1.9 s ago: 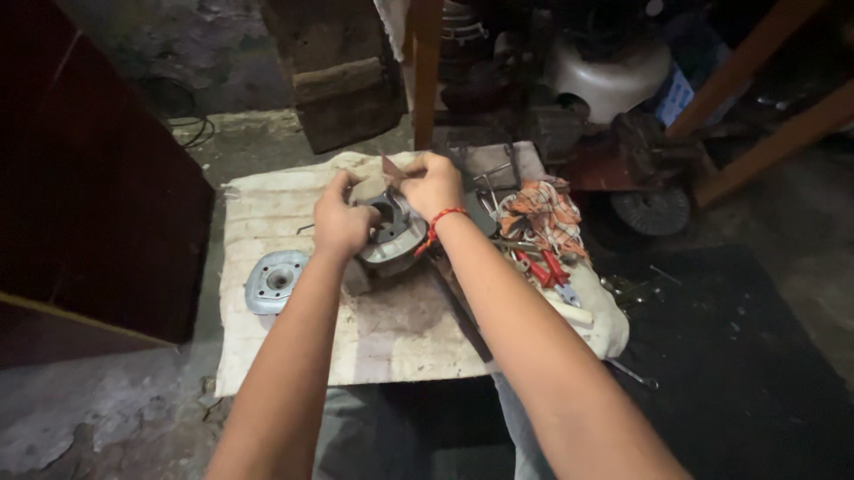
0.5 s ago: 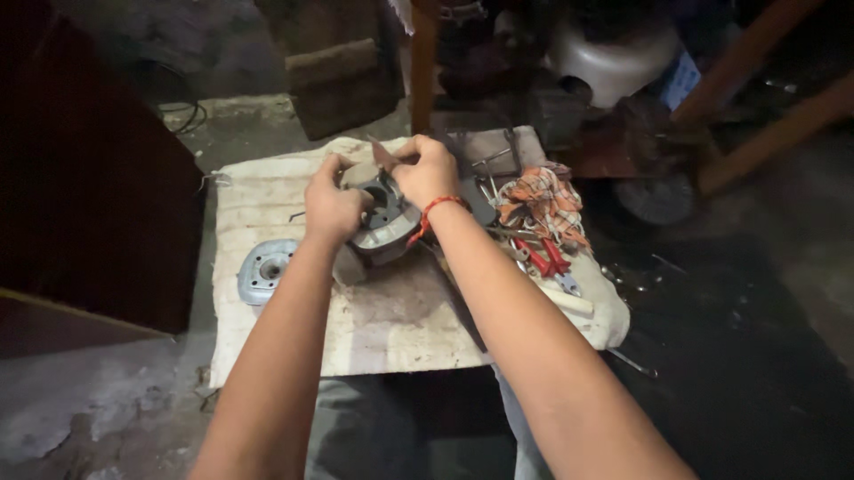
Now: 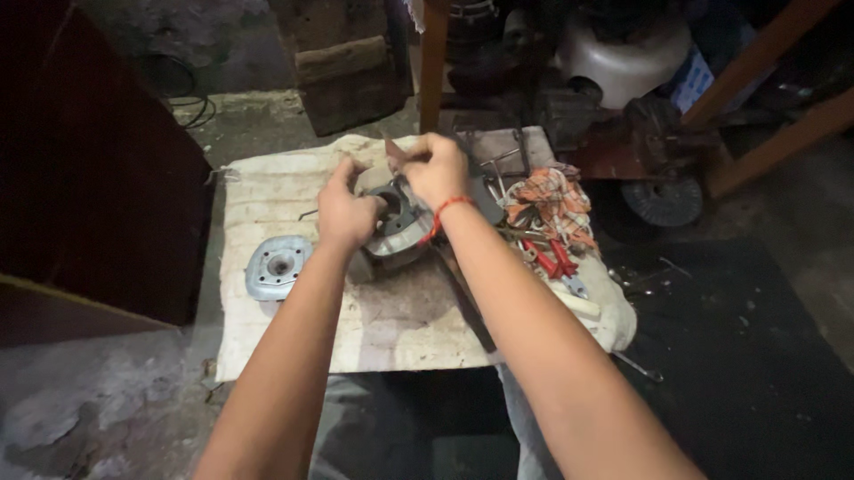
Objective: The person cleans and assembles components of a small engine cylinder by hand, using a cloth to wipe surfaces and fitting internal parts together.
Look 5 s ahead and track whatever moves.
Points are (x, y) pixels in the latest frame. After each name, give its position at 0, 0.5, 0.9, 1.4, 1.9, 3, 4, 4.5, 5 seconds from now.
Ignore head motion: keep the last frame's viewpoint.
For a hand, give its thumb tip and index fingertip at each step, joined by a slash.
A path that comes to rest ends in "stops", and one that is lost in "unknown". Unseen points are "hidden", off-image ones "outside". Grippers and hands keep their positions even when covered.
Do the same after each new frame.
small brown piece of sandpaper: (395, 152) (406, 159) (423, 195) (417, 192) (457, 194) (441, 206) (421, 225) (431, 212) (425, 220)
right hand: (392, 159)/(409, 156) (409, 170)/(420, 161) (422, 198)/(436, 200) (413, 195)/(424, 190) (447, 207)/(454, 211) (437, 219)/(457, 198) (410, 255)/(401, 235) (426, 232)/(420, 222) (430, 233)/(417, 219)

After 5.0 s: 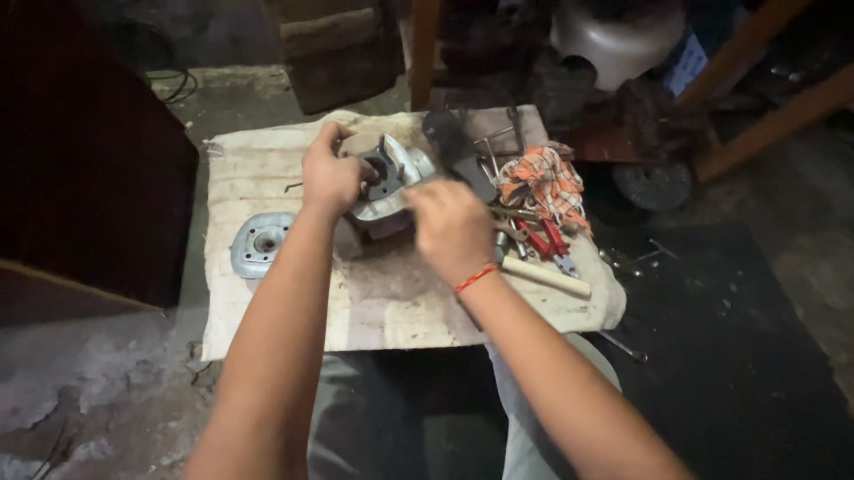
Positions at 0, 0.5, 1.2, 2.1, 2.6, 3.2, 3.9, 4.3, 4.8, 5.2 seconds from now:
small brown piece of sandpaper: (414, 191) (410, 206) (430, 212) (400, 208) (455, 228) (403, 210) (387, 208) (430, 206) (361, 229) hidden
right hand: (418, 205)/(405, 190) (399, 208)/(416, 182) (423, 182)/(440, 181) (377, 196)/(415, 201) (444, 224)/(463, 223) (393, 223)/(394, 191) (398, 216)/(384, 205) (429, 214)/(419, 210) (381, 224)/(359, 221) (414, 213)/(394, 203)

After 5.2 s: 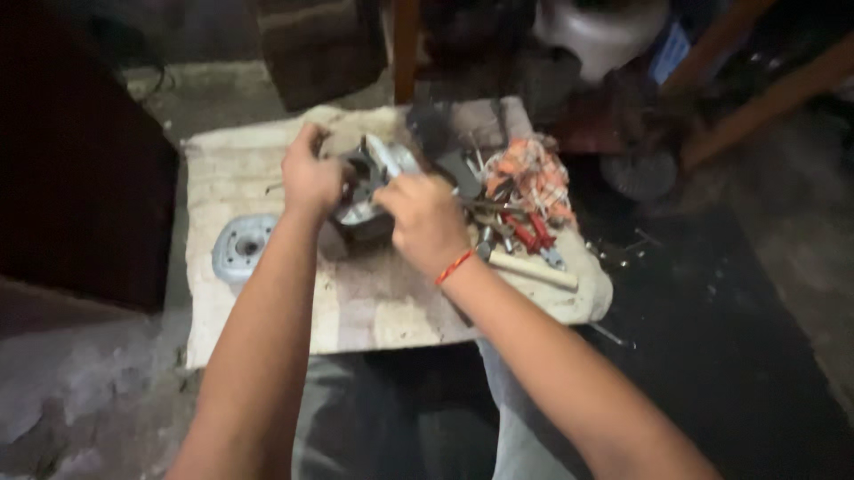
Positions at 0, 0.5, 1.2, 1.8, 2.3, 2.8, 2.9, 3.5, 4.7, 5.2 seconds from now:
small brown piece of sandpaper: hidden hidden hidden (346, 227) (389, 196) (354, 225) (344, 232) (391, 195) (341, 119) (353, 137)
left hand: (347, 169)/(332, 140) (347, 174)/(332, 144) (343, 176)/(329, 147) (348, 173)/(335, 147) (345, 175)/(331, 145) (350, 169)/(334, 141) (348, 171)/(332, 145) (351, 175)/(334, 144) (345, 157)/(326, 87) (349, 150)/(345, 110)
right hand: (396, 213)/(375, 203) (378, 223)/(359, 217) (406, 205)/(383, 197) (373, 228)/(349, 218) (401, 202)/(380, 195) (358, 232)/(340, 221) (373, 230)/(351, 219) (407, 202)/(386, 195) (335, 126)/(341, 99) (342, 144)/(347, 112)

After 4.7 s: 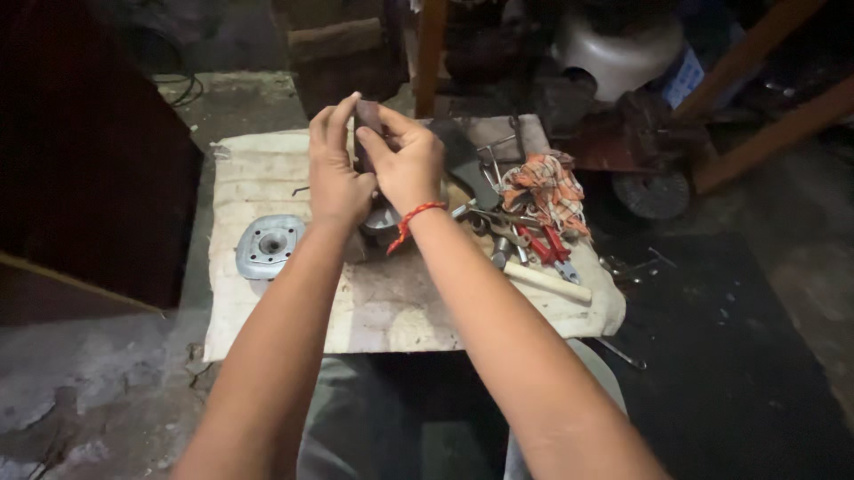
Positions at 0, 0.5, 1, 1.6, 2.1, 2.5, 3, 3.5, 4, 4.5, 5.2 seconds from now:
grey metal engine cylinder block: (382, 203) (386, 194) (368, 208) (370, 202) (367, 203) (367, 201) (364, 204) (364, 203) (361, 207) stops
small brown piece of sandpaper: (367, 124) (378, 142) (322, 87) (329, 150) (333, 159) (327, 170) (332, 157) (364, 142) (366, 144) (376, 139) (351, 147)
left hand: (368, 161)/(356, 93) (373, 155)/(372, 116) (332, 106)/(314, 91) (348, 144)/(328, 146) (356, 158)/(341, 150) (344, 164)/(335, 170) (356, 160)/(340, 169) (381, 160)/(336, 152) (383, 160)/(350, 151) (388, 147)/(368, 123) (371, 163)/(330, 156)
right hand: (361, 131)/(368, 105) (367, 148)/(374, 118) (384, 119)/(382, 117) (384, 125)/(387, 127) (390, 124)/(388, 132) (385, 128)/(386, 132) (380, 144)/(385, 144) (388, 149)/(398, 143) (389, 150)/(403, 140) (393, 140)/(405, 133) (392, 134)/(403, 129)

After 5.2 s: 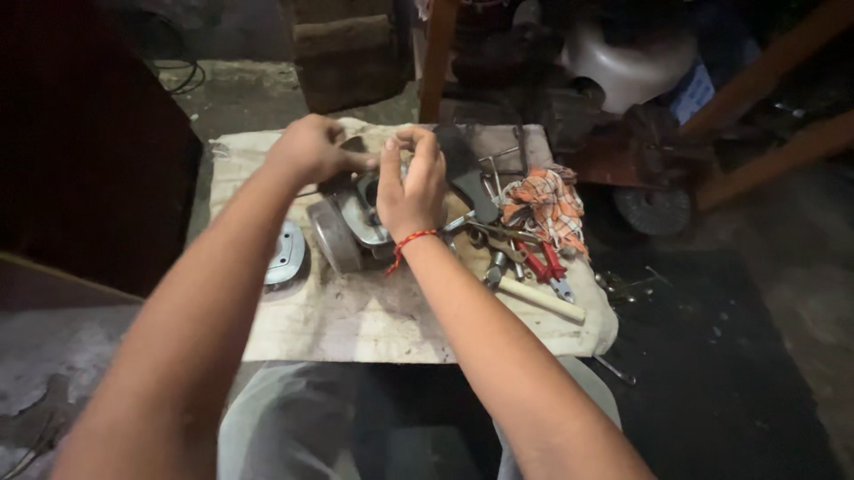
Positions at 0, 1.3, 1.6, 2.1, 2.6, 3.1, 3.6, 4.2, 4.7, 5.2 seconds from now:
grey metal engine cylinder block: (358, 219) (366, 208) (366, 199) (374, 206) (382, 205) (377, 206) (374, 213) (378, 212) (385, 202) (385, 203)
small brown piece of sandpaper: (350, 151) (388, 125) (381, 129) (354, 155) (369, 149) (396, 146) (333, 168) (333, 165) (385, 200) (428, 228)
left hand: (370, 168)/(329, 159) (337, 112)/(343, 114) (312, 153)/(344, 150) (324, 160)/(331, 160) (328, 165)/(331, 160) (320, 154)/(333, 159) (315, 154)/(333, 145) (323, 158)/(343, 168) (332, 153)/(341, 156) (329, 149)/(332, 150)
right hand: (390, 141)/(402, 136) (384, 140)/(399, 122) (390, 141)/(391, 134) (392, 151)/(377, 136) (389, 141)/(380, 130) (413, 142)/(417, 132) (344, 173)/(332, 154) (349, 169)/(346, 153) (469, 214)/(466, 206) (453, 202)/(487, 192)

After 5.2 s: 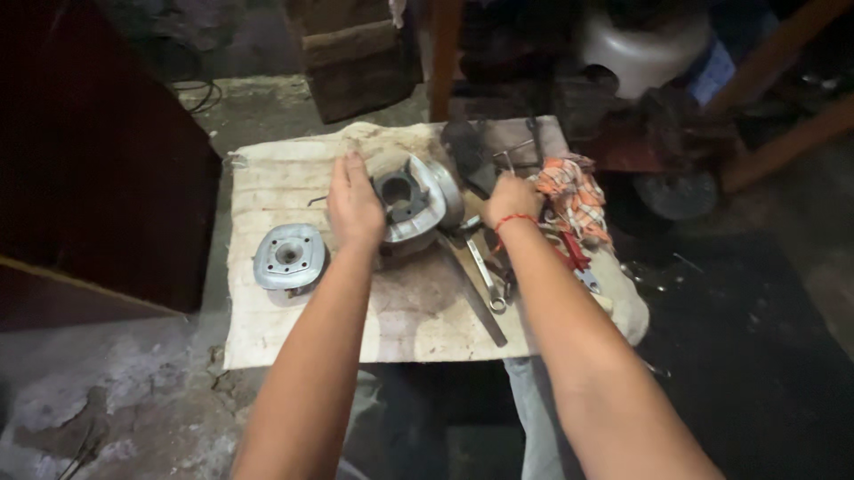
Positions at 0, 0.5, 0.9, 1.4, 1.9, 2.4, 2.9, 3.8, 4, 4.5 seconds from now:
small brown piece of sandpaper: (453, 224) (488, 246) stops
dark grey handled brush: (472, 159) (433, 109) (398, 136) (384, 135) (358, 144) (352, 141) (339, 151) (369, 144) (357, 143) (490, 143)
left hand: (352, 151)/(354, 153) (333, 157)/(341, 151) (324, 159)/(325, 159) (407, 170)/(338, 156) (398, 178)/(353, 182) (427, 237)/(352, 179) (425, 238)/(346, 183) (422, 247)/(349, 184) (419, 247)/(354, 189) (422, 240)/(362, 183)
right hand: (472, 199)/(505, 188) (495, 137)/(488, 109) (468, 142)/(457, 127) (456, 138)/(434, 120) (432, 131)/(420, 126) (417, 144)/(419, 127) (409, 125)/(408, 128) (437, 136)/(428, 121) (426, 141)/(420, 132) (538, 180)/(542, 160)

